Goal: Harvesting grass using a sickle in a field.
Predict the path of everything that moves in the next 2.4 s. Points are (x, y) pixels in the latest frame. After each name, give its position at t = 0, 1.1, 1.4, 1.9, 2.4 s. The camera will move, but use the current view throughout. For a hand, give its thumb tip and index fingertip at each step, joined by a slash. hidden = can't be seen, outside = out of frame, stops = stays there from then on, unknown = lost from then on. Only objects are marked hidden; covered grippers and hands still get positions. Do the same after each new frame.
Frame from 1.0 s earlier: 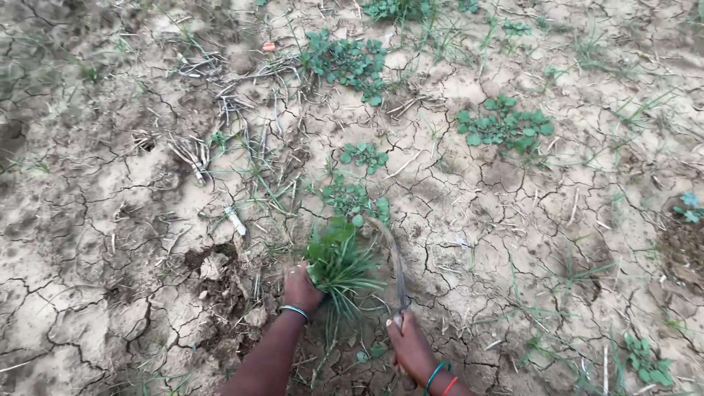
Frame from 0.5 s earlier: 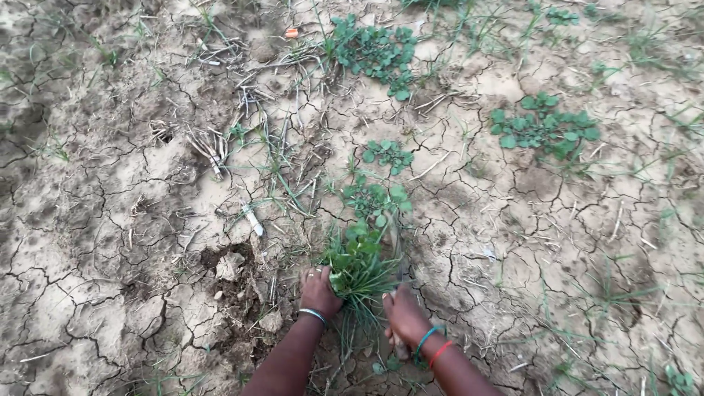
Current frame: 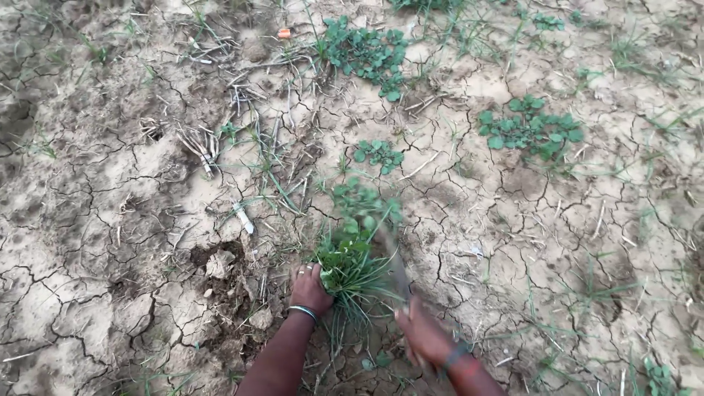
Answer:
curved metal sickle: (399, 275) (451, 272) (453, 271) (442, 272) (382, 267)
bunch of green grass and weeds: (352, 270) (402, 224) (399, 246) (324, 212) (327, 204)
left hand: (330, 289)/(320, 263) (382, 229)/(383, 199) (379, 255)/(376, 236) (344, 233)/(329, 221) (335, 226)/(316, 212)
right hand: (395, 314)/(402, 303) (435, 313)/(454, 302) (438, 317)/(457, 306) (431, 325)/(444, 310) (378, 309)/(385, 311)

